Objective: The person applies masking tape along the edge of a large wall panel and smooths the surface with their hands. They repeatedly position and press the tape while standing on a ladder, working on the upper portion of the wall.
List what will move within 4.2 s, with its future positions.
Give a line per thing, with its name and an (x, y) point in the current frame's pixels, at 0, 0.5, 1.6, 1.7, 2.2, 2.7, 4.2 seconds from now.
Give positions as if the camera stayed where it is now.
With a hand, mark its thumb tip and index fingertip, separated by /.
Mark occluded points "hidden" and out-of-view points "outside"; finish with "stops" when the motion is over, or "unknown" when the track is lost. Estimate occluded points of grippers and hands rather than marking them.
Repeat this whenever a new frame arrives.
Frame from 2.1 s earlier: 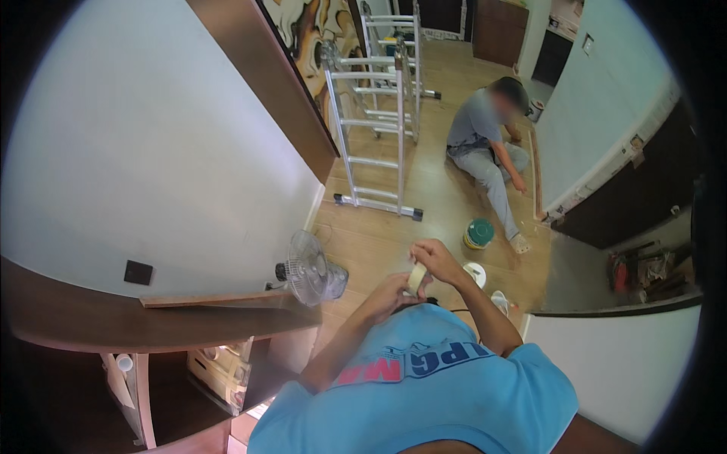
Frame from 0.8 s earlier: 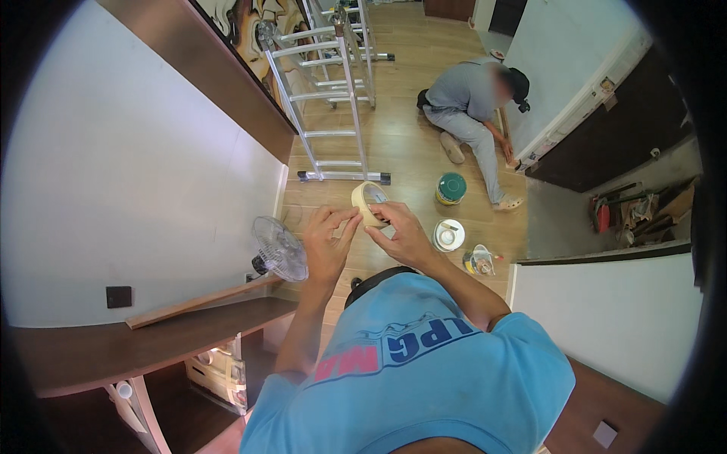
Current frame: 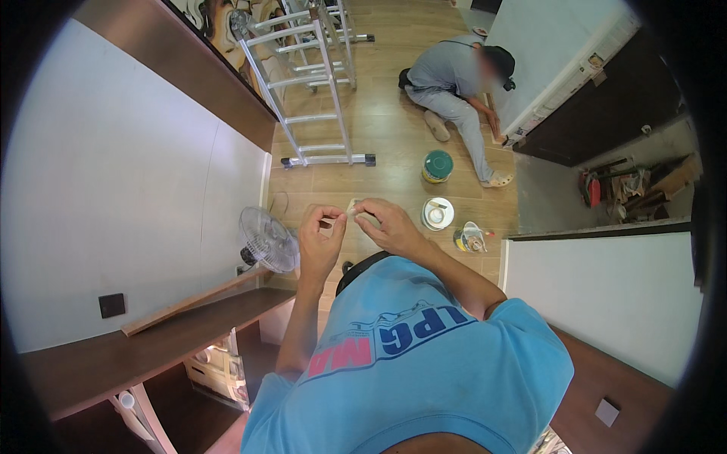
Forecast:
roll of masking tape: (361, 211) (355, 219) (370, 230) (369, 232) hidden hidden (442, 202)
left hand: (346, 216)/(339, 212) (341, 222)/(340, 220) (360, 227)/(358, 228) (358, 231)/(359, 232) (354, 229)/(357, 235) (354, 225)/(358, 229) (329, 294)/(326, 304)
right hand: (357, 220)/(356, 210) (350, 222)/(355, 216) (367, 230)/(370, 226) (366, 234)/(371, 231) (363, 237)/(367, 234) (365, 230)/(368, 228) (436, 198)/(438, 200)

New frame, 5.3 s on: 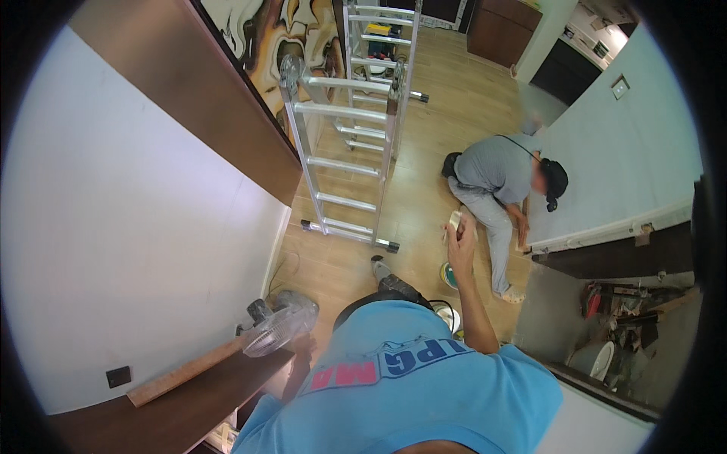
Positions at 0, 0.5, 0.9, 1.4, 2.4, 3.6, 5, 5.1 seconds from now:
roll of masking tape: (456, 222) (426, 64) (388, 51) (395, 85) (313, 2) outside outside outside
left hand: (305, 331)/(310, 333) (269, 277)/(270, 277) (263, 140)/(258, 140) (306, 98)/(302, 92) (314, 104)/(309, 100) (246, 59)/(244, 65) unknown
right hand: (450, 227)/(458, 218) (414, 75)/(427, 55) (380, 58)/(390, 42) (387, 102)/(381, 91) (309, 5)/(316, 3) outside outside outside

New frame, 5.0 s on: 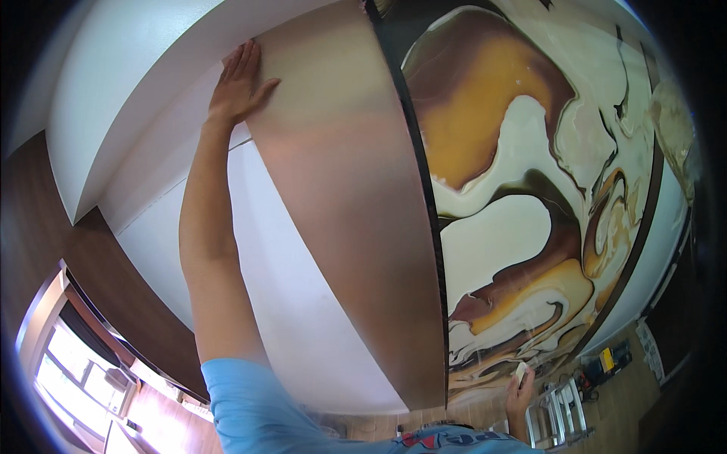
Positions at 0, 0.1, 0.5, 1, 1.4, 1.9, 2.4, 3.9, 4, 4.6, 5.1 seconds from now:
roll of masking tape: (520, 372) (521, 374) (520, 380) (523, 386) (521, 376) (517, 379) (520, 381) (522, 386) (522, 386) (523, 385) (531, 390)
right hand: (516, 378)/(523, 367) (516, 378)/(523, 368) (515, 384)/(522, 373) (519, 389)/(526, 380) (517, 380)/(524, 370) (513, 384)/(518, 374) (515, 385)/(521, 374) (516, 391)/(524, 382) (516, 392)/(525, 383) (519, 389)/(528, 379) (526, 393)/(534, 385)

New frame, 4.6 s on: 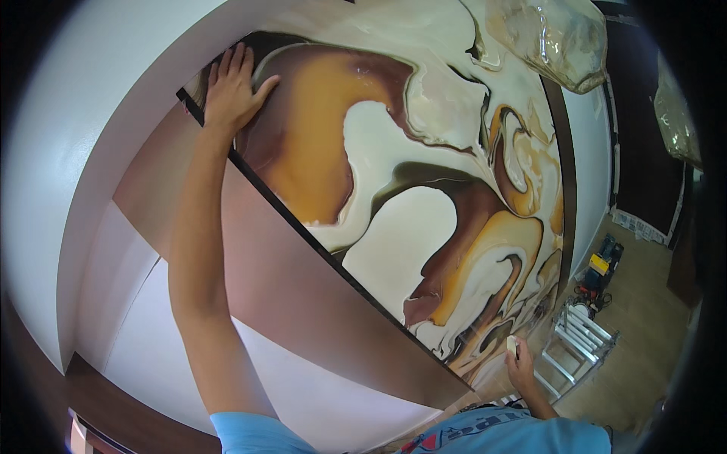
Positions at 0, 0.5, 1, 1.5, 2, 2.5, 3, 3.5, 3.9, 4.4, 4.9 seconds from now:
roll of masking tape: (512, 346) (523, 346) (515, 347) (518, 345) (513, 349) (516, 349) (515, 348) (510, 347) (511, 349) (504, 350) (477, 364)
left hand: (275, 75)/(245, 46) (280, 63)/(254, 32) (249, 88)/(221, 56) (267, 80)/(230, 51) (274, 78)/(246, 44) (272, 76)/(235, 51) (259, 77)/(229, 56) (255, 68)/(226, 48) (256, 68)/(224, 47) (340, 166)/(325, 145) (467, 380)/(460, 364)
right hand: (510, 351)/(514, 338) (519, 351)/(524, 340) (511, 354)/(515, 341) (514, 351)/(519, 339) (509, 355)/(512, 344) (512, 355)/(517, 343) (511, 353)/(515, 341) (505, 353)/(509, 341) (506, 354)/(509, 342) (503, 351)/(505, 340) (479, 370)/(478, 358)

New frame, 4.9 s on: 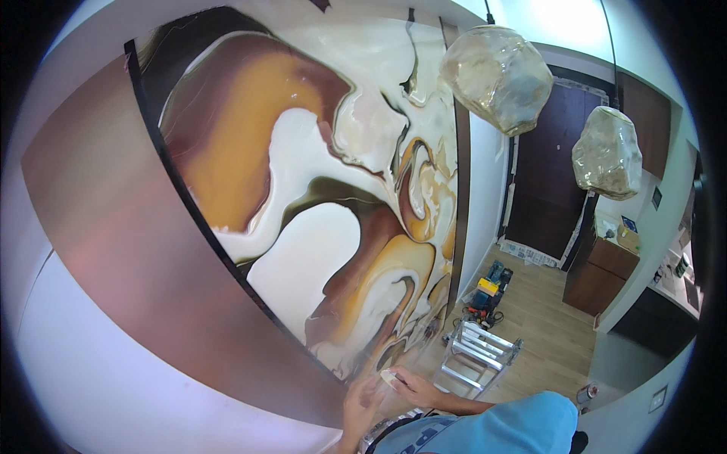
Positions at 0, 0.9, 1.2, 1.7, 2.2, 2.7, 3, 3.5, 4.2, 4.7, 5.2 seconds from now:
roll of masking tape: (390, 378) (364, 406) (363, 401) (355, 399) (306, 385) (330, 355) (328, 340) (229, 288) (61, 234) hidden hidden
left hand: (384, 394)/(373, 380) (356, 400)/(351, 399) (346, 402)/(339, 400) (362, 405)/(364, 402) (311, 392)/(315, 388) (346, 364)/(339, 362) (346, 349)/(337, 343) (249, 298)/(241, 288) (57, 215)/(55, 216) unknown
right hand: (394, 383)/(389, 373) (369, 406)/(360, 397) (369, 405)/(356, 393) (366, 405)/(353, 377) (357, 397)/(352, 373) (352, 360)/(354, 331) (349, 341)/(353, 311) (261, 275)/(259, 271) (90, 151)/(97, 151) (128, 71)/(132, 76) (129, 51)/(135, 47)

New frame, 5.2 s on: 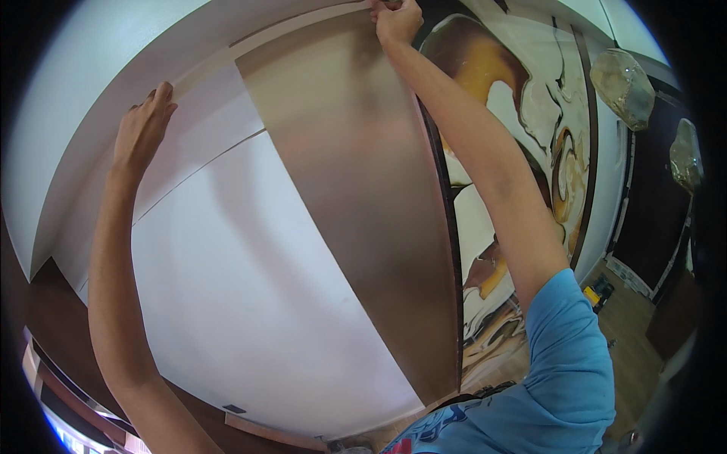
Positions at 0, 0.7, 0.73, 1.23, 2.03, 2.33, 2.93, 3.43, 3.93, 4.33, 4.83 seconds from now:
roll of masking tape: (158, 109) (156, 102) (161, 100) hidden hidden hidden (186, 112) stops
left hand: (172, 103)/(164, 98) (174, 105)/(196, 81) (174, 107)/(201, 81) (176, 93)/(203, 63) (176, 88)/(207, 59) (186, 83)/(211, 59) (198, 77)/(214, 59) (201, 73)/(217, 56) (199, 74)/(214, 58) (200, 74)/(215, 58) (194, 82)/(208, 66)
right hand: outside (377, 5)/(383, 3) (378, 5)/(384, 4) outside outside outside outside outside outside outside outside

